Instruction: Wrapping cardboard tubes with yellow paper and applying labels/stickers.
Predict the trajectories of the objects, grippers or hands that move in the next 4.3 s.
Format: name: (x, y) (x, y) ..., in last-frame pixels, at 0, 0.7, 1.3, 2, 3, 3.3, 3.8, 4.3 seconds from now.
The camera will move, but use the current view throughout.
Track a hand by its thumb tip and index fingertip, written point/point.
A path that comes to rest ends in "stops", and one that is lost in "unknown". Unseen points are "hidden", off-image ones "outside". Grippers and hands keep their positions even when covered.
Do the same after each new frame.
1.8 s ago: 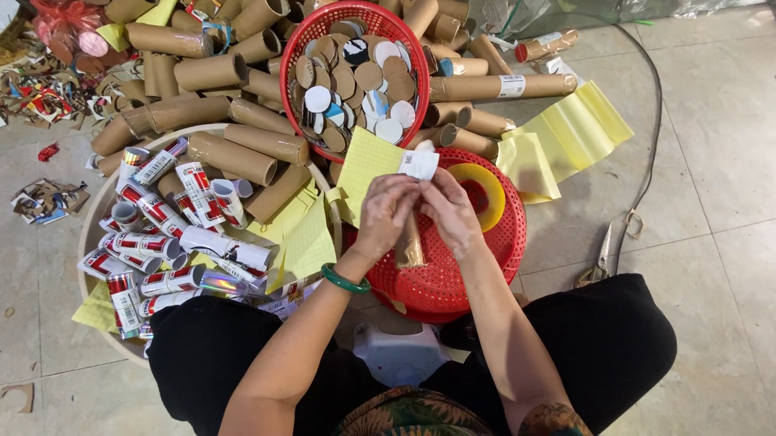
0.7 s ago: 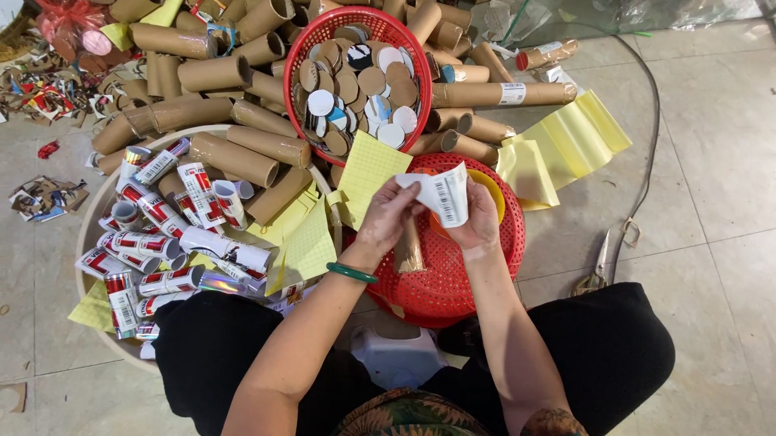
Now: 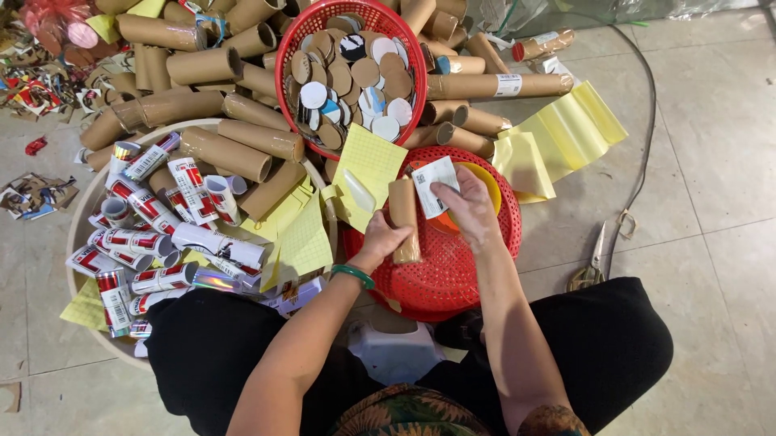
brown cardboard tube with taped end: (404, 220) (400, 192) (395, 188) (393, 187) (435, 186) (442, 208) (429, 221) (419, 204)
white barcode label: (435, 187) (412, 190) (416, 184) (406, 186) (435, 193) (440, 211) (441, 223) hidden
left hand: (415, 228)/(385, 209) (373, 171)/(403, 170) (383, 175)/(394, 167) (387, 180)/(384, 167) (435, 215)/(403, 179) (443, 231)/(423, 225) (431, 254)/(425, 241) (420, 244)/(391, 214)
right hand: (436, 185)/(436, 172) (421, 186)/(420, 175) (422, 183)/(427, 166) (407, 188)/(446, 152) (431, 174)/(429, 162) (450, 170)/(444, 168) (443, 180)/(429, 175) (444, 172)/(440, 173)

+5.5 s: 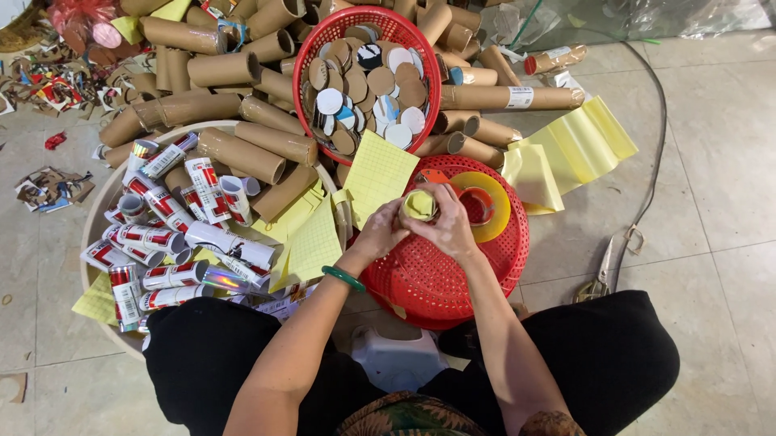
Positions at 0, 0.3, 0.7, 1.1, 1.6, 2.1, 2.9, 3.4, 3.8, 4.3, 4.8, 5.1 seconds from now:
brown cardboard tube with taped end: (418, 210) (412, 215) (401, 215) stops
white cardboard disc: hidden hidden hidden hidden (414, 152) (404, 202) stops
orange tape dispenser with tape roll: (470, 205) (470, 205) (470, 205) (470, 205) (471, 206) (456, 205) (465, 211) (466, 210) (470, 210) (471, 218) (465, 235) (482, 241)
left hand: (413, 232)/(404, 195) (390, 215)/(396, 194) (399, 168)/(398, 145) (396, 157)/(390, 137) (399, 149)/(399, 147) (393, 196)/(391, 191) (395, 196)/(391, 191) (397, 197)/(393, 194) (396, 192)/(392, 194) (388, 171)/(383, 172) (418, 189)/(423, 191) (378, 172)/(382, 170)
right hand: (405, 218)/(420, 186) (400, 234)/(417, 195) (399, 234)/(412, 194) (413, 227)/(418, 194) (435, 238)/(460, 188) (450, 218)/(476, 183) (467, 221)/(478, 189) (469, 223)/(478, 190) (474, 225)/(483, 193) (483, 239)/(485, 195) (476, 274)/(472, 214) (498, 266)/(497, 217)

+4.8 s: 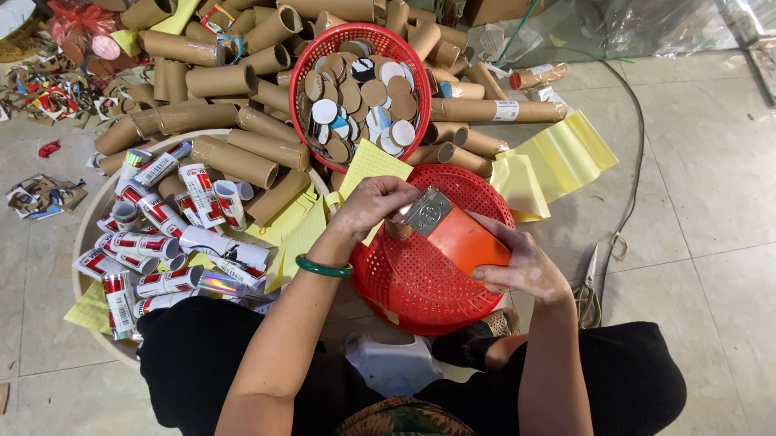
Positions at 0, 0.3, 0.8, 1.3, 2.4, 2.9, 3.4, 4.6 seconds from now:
brown cardboard tube with taped end: (398, 226) (398, 226) (398, 226) (398, 226) (408, 222) (398, 217) (412, 216) (408, 222)
white cardboard disc: (395, 212) (395, 212) (395, 212) (395, 212) (411, 212) (400, 210) (415, 207) hidden
orange tape dispenser with tape roll: (461, 236) (477, 244) (494, 256) (482, 255) (463, 252) (464, 237) (474, 228) (470, 231)
left hand: (414, 193)/(418, 196) (374, 177)/(378, 176) (362, 183)/(363, 187) (373, 189)/(373, 194) (425, 214)/(408, 196) (415, 217)/(401, 194) (416, 223)/(419, 188) (421, 192)/(423, 198)
right hand: (472, 275)/(467, 216) (492, 268)/(490, 221) (497, 273)/(497, 231) (478, 269)/(481, 229) (445, 267)/(459, 230) (440, 269)/(463, 216) (463, 249)/(490, 208) (488, 269)/(478, 217)

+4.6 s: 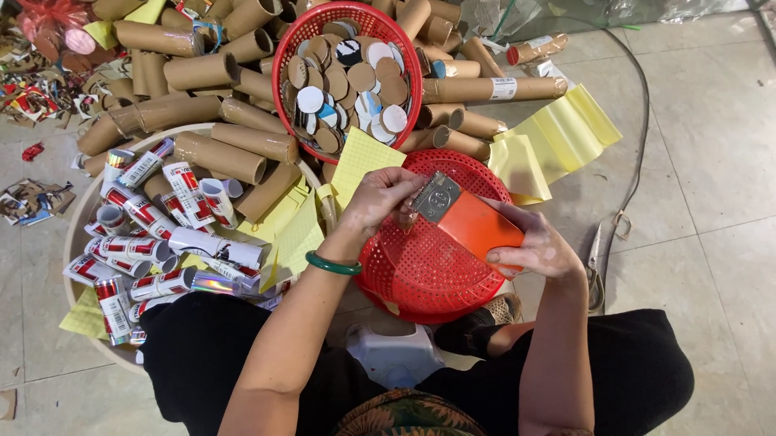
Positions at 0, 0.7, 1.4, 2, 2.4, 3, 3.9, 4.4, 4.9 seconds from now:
brown cardboard tube with taped end: (406, 214) (406, 214) (424, 207) (414, 202) (399, 191) (415, 198) (412, 192) (422, 172) (414, 169)
white barcode label: hidden hidden hidden hidden hidden hidden (411, 198) (420, 180) (413, 172)
white cardboard disc: hidden (411, 199) (426, 200) (416, 197) (398, 181) (418, 192) hidden hidden hidden
orange tape dispenser with tape roll: (470, 222) (481, 239) (490, 235) (474, 211) (468, 202) (467, 204) (472, 208) (465, 204) (460, 205)
left hand: (419, 182)/(421, 188) (391, 187)/(389, 197) (440, 205)/(429, 181) (428, 189)/(422, 188) (420, 182)/(400, 164) (440, 200)/(417, 175) (424, 217)/(403, 197) (420, 190)/(407, 189) (414, 188)/(417, 178)
right hand: (490, 260)/(479, 206) (474, 257)/(479, 211) (452, 269)/(475, 216) (465, 222)/(489, 192) (466, 204)/(478, 186) (465, 207)/(479, 188) (480, 202)/(482, 193) (472, 198)/(476, 192) (464, 197)/(466, 188)

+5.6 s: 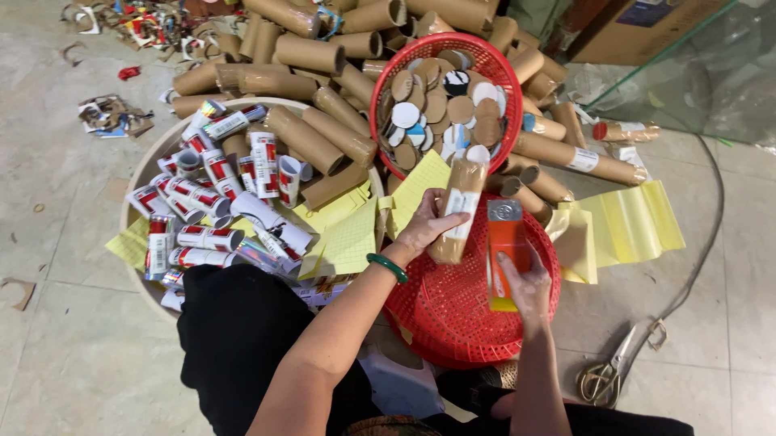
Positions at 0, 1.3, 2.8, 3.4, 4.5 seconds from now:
brown cardboard tube with taped end: (458, 210) (433, 215) (433, 216) (440, 216) (430, 204)
white barcode label: (460, 213) (436, 217) (435, 219) (441, 218) (431, 204)
left hand: (466, 215)/(451, 193) (432, 191)/(439, 189) (426, 188)/(449, 200) (433, 190)/(455, 196) (421, 182)/(445, 191)
right hand: (502, 256)/(520, 242) (519, 252)/(525, 244) stops

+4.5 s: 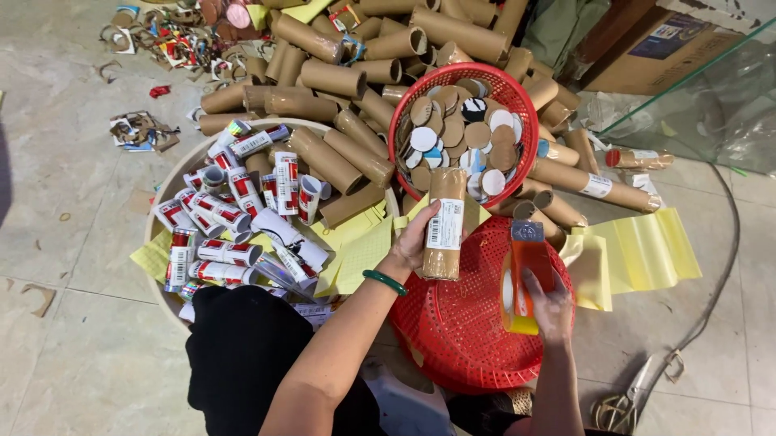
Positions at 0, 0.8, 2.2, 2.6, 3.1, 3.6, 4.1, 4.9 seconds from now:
brown cardboard tube with taped end: (444, 224) (476, 252) (640, 154) stops
white barcode label: (445, 224) (487, 244) (644, 149) stops
plain brown cardboard tube: (326, 160) (326, 160) (326, 160) (332, 159) (379, 155) (463, 247) (481, 263) (477, 278)
rolled white and red sticker sheet: (309, 199) (309, 199) (309, 199) (309, 199) (309, 199) (309, 199) (320, 193) (455, 235)
left hand: (435, 202)/(458, 211) (476, 239)/(482, 250) (377, 191)/(351, 169) (363, 174)/(327, 178) (389, 184)/(360, 177) (425, 215)/(426, 235) (345, 211)/(337, 194) (447, 221)/(456, 210)
right hand: (527, 273)/(534, 265) (526, 273)/(536, 261) (516, 276)/(539, 259) (488, 292)/(531, 263) (494, 288)/(527, 259) (447, 280)/(479, 242) (464, 283)/(500, 255) (472, 289)/(498, 277)

